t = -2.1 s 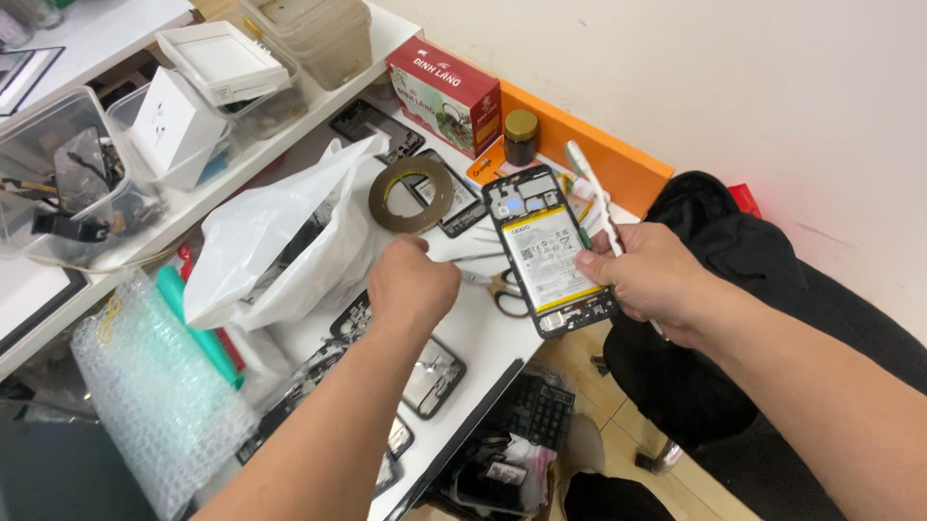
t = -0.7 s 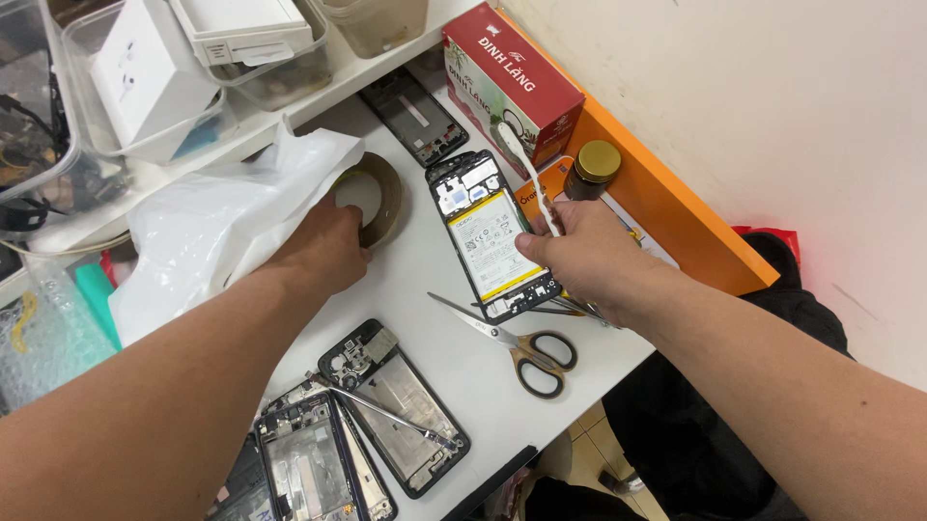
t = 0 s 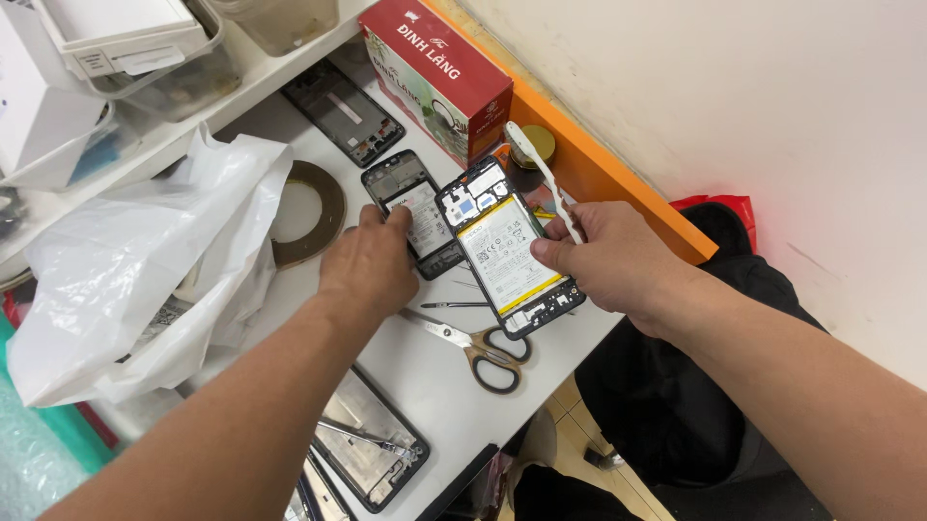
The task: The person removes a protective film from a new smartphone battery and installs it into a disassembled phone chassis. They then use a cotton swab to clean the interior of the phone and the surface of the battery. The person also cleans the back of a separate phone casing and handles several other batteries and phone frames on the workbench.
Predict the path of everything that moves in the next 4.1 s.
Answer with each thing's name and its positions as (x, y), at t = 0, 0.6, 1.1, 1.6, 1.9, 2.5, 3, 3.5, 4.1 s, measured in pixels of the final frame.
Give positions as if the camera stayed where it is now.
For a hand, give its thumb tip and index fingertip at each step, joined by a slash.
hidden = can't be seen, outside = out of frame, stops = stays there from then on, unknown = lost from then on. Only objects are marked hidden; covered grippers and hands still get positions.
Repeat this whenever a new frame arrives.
white toothbrush: (562, 210) (504, 213) (528, 201) (482, 206) (459, 209) (502, 203) (464, 303) (480, 288) (459, 268)
open phone with yellow-striped battery: (508, 249) (441, 249) (391, 258) (373, 268) (359, 279) (377, 244) (377, 239) (361, 250) (361, 250)
open Nokia phone with white battery: (417, 214) (432, 222) (444, 229) (448, 235) (433, 223) (419, 236) stops
white plastic bag: (152, 275) (152, 275) (152, 275) (152, 275) (152, 275) (152, 275) (152, 275) (177, 247) (185, 242)
scissors with tan and black handles: (471, 343) (471, 343) (471, 343) (471, 343) (471, 343) (471, 343) (490, 364) (470, 325) (487, 339)
left hand: (402, 271)/(402, 223) (425, 246)/(427, 255) (405, 265)/(389, 263) (379, 281)/(363, 270) (379, 283)/(357, 276) (385, 254)/(379, 242) (379, 257)/(365, 254) (335, 255)/(319, 215) (216, 224)/(201, 198)
right hand: (534, 245)/(539, 255) (473, 242)/(478, 241) (510, 237)/(500, 234) (464, 261)/(497, 237) (446, 264)/(488, 210) (513, 229)/(513, 218) (470, 329)/(478, 301) (478, 313)/(483, 294) (469, 285)/(474, 285)

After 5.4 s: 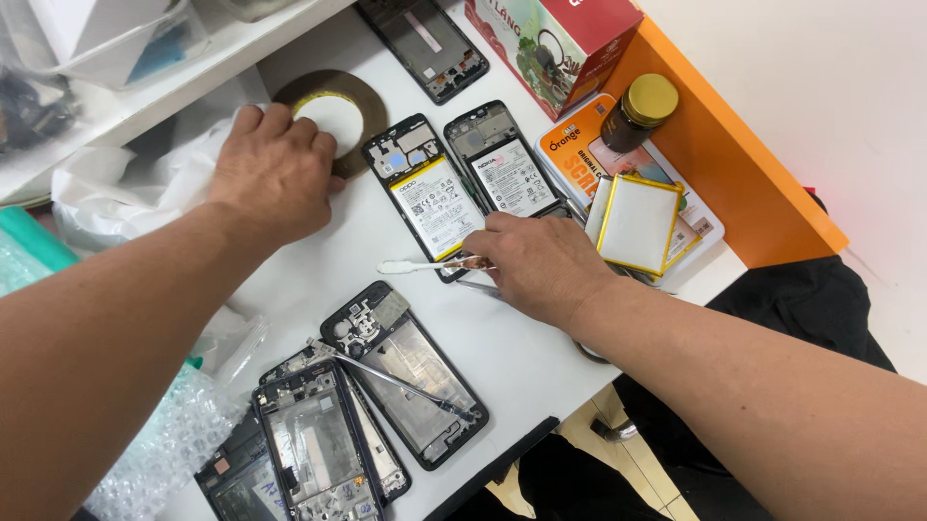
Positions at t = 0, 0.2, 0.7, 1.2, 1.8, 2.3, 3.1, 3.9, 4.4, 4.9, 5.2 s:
white toothbrush: (461, 263) (459, 263) (504, 222) (522, 224) (529, 229) (589, 155) (530, 117) (447, 187) (408, 296) (436, 190) (389, 316)
open phone with yellow-striped battery: (430, 198) (430, 198) (466, 220) (476, 318) stops
brown tape roll: (329, 123) (306, 89) (303, 110) stops
phone chassis with black screen: (423, 41) (423, 41) (423, 41) (392, 50) (416, 68) (474, 281) outside hidden hidden hidden hidden
scissors with tan and black handles: (536, 307) (483, 288) (608, 407) stops
left hand: (337, 184)/(316, 161) (319, 149)/(295, 121) (418, 187)/(389, 148) (367, 108)/(359, 126) (362, 110)/(366, 116) (441, 321)/(466, 271) (287, 246)/(457, 257) (225, 276)/(370, 250) (222, 284)/(360, 262) (204, 298)/(346, 267) (191, 291)/(356, 258)
right hand: (488, 268)/(477, 256) (485, 269)/(479, 263) (523, 249)/(524, 228) (547, 263)/(541, 251) (547, 258)/(531, 254) (542, 157)/(539, 171) (472, 129)/(485, 169) (467, 211)/(514, 237) (436, 269)/(475, 263) (471, 198)/(486, 224) (411, 290)/(470, 293)

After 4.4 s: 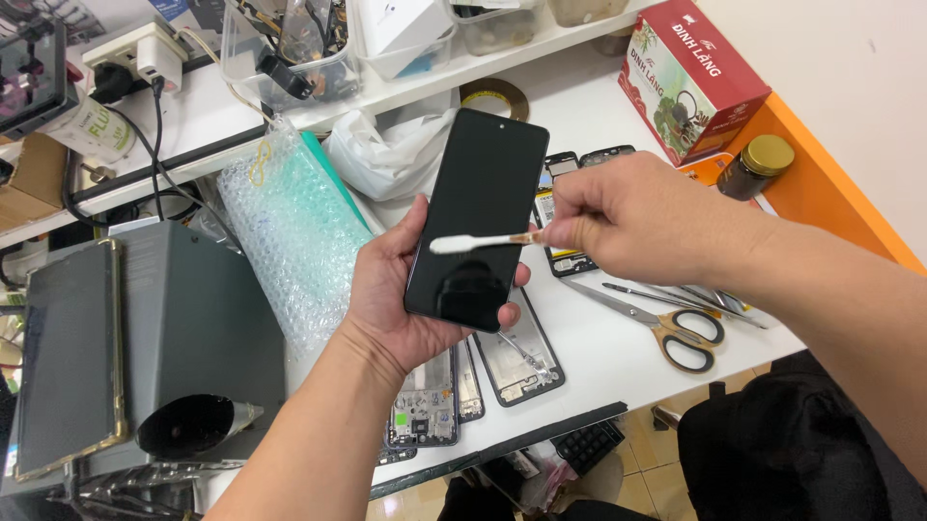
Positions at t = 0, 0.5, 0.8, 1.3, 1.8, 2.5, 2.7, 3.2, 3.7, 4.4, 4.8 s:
white toothbrush: (521, 237) (556, 172) (505, 247) (533, 187) (551, 205) (531, 268) (596, 136) (567, 123) (519, 226) (578, 138) (573, 152)
phone chassis with black screen: (477, 219) (457, 229) (462, 222) (462, 218) (471, 228) (453, 230) (457, 242) (469, 238) (464, 205) (487, 241) (485, 219)
left hand: (416, 195)/(496, 205) (402, 203)/(489, 203) (398, 196)/(496, 199) (405, 194)/(494, 193) (416, 199)/(506, 205) (403, 203)/(486, 202) (407, 210)/(490, 212) (424, 217)/(502, 208) (404, 180)/(502, 189) (429, 211)/(521, 224) (473, 282)/(473, 228)
right hand: (547, 218)/(573, 226) (580, 178)/(585, 204) (527, 229)/(565, 245) (539, 209)/(565, 218) (571, 208)/(603, 221) (566, 240)/(583, 248) (612, 141)/(628, 159) (530, 179)/(513, 122) (544, 247)/(555, 248) (589, 153)/(599, 165) (599, 164)/(600, 183)

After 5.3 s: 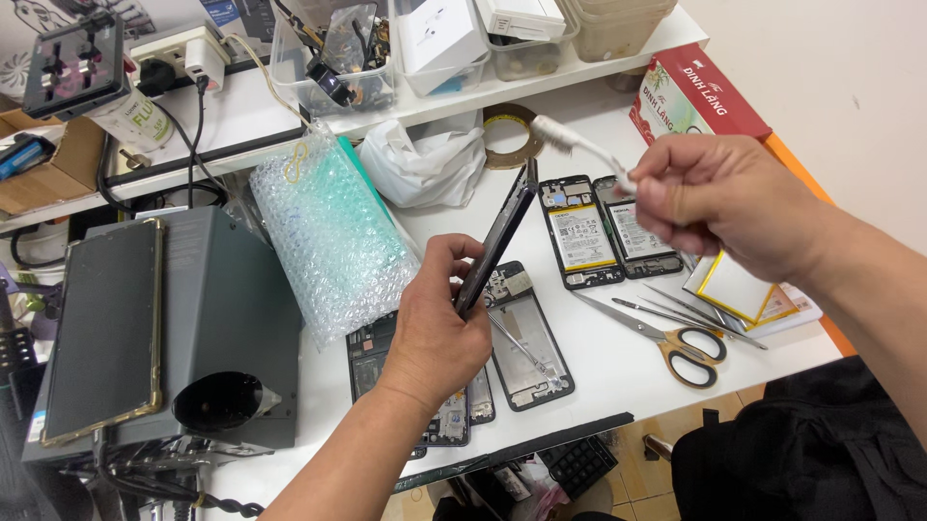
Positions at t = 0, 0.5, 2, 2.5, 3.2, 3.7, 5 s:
white toothbrush: (616, 171) (601, 175) (605, 231) (728, 275) (691, 268) (816, 260) (788, 286)
phone chassis with black screen: (497, 239) (510, 233) (536, 278) (551, 285) (545, 272) (542, 274) (574, 260)
white Samsung battery: hidden hidden hidden (697, 274) (684, 259) (729, 250) (702, 316)
yellow-edged silver battery: (736, 288) (736, 288) (736, 288) (712, 274) (700, 263) (723, 280) (742, 336)
left hand: (476, 304)/(478, 254) (488, 309)/(456, 257) (530, 311)/(526, 299) (540, 322)/(530, 309) (549, 322)/(513, 312) (558, 336)/(512, 308) (725, 375)/(647, 335)
right hand: (632, 202)/(632, 219) (613, 200)/(612, 212) (573, 246)/(578, 262) (698, 318)/(738, 274) (678, 296)/(713, 268) (765, 257)/(755, 281) (747, 311)/(717, 339)

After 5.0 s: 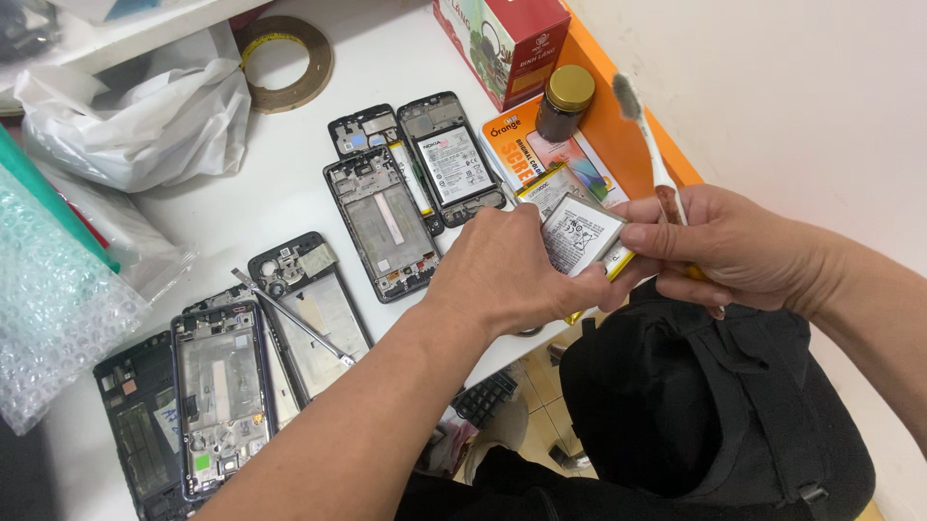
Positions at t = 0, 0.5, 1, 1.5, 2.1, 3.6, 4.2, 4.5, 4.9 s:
white toothbrush: (663, 188) (678, 159) (623, 155) (501, 163) (473, 171) (488, 166) (509, 152) (512, 145) (507, 138)
phone chassis with black screen: (382, 223) (382, 223) (382, 223) (382, 223) (368, 227) (355, 213) (350, 183) (362, 174) (343, 170)
white Samsung battery: (579, 236) (443, 177) (385, 188) (451, 214) (439, 225) (414, 209) (420, 190) (432, 176) (428, 165)
yellow-edged silver battery: (611, 263) (600, 199) (582, 199) (631, 187) stops
left hand: (602, 302)/(527, 264) (438, 184)/(446, 190) (345, 199)/(343, 195) (378, 252)/(354, 220) (401, 258)/(402, 262) (392, 215)/(403, 227) (396, 190)/(408, 192) (408, 170)/(419, 178) (400, 176)/(348, 126)
right hand: (623, 223)/(598, 257) (636, 184)/(622, 186) (602, 184)/(603, 180) (471, 216)/(480, 206) (456, 226)/(467, 211) (454, 205)/(464, 210) (470, 204)/(474, 189) (469, 181)/(479, 191) (467, 170)/(489, 185)

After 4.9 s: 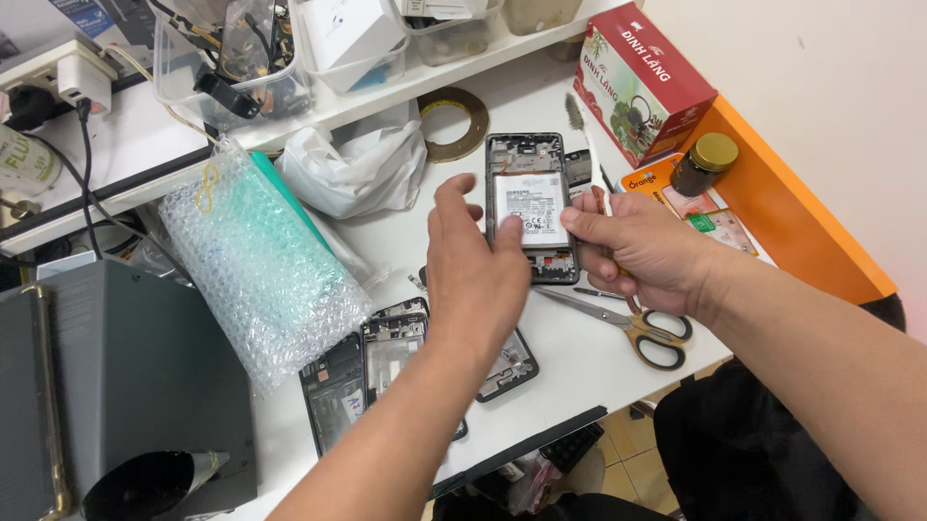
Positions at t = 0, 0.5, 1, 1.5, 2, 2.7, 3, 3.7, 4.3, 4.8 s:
white toothbrush: (600, 188) (596, 192) (597, 191) (592, 193) (593, 196) (632, 193) (606, 196) (609, 191) (608, 190) (601, 197)
phone chassis with black screen: (532, 207) (531, 207) (533, 198) (526, 191) (530, 200) (550, 193) (528, 194) (530, 190) (528, 191) (521, 199)
white Samsung battery: (530, 210) (529, 210) (532, 202) (520, 200) (531, 197) (490, 192) (518, 191) (523, 191) (520, 188) (514, 198)
left hand: (510, 218)/(467, 178) (578, 287)/(546, 252) (554, 255)/(524, 240) (556, 222)/(505, 224) (549, 218)/(489, 204) (501, 199)/(472, 175) (549, 215)/(470, 189) (569, 199)/(480, 173) (558, 203)/(479, 191) (556, 211)/(475, 222)
right hand: (562, 215)/(581, 228) (562, 212)/(573, 222) (565, 225)/(571, 222) (563, 256)/(547, 221) (566, 267)/(541, 225) (596, 255)/(575, 205) (584, 275)/(555, 229) (574, 263)/(550, 224) (572, 267)/(555, 240) (569, 278)/(562, 253)

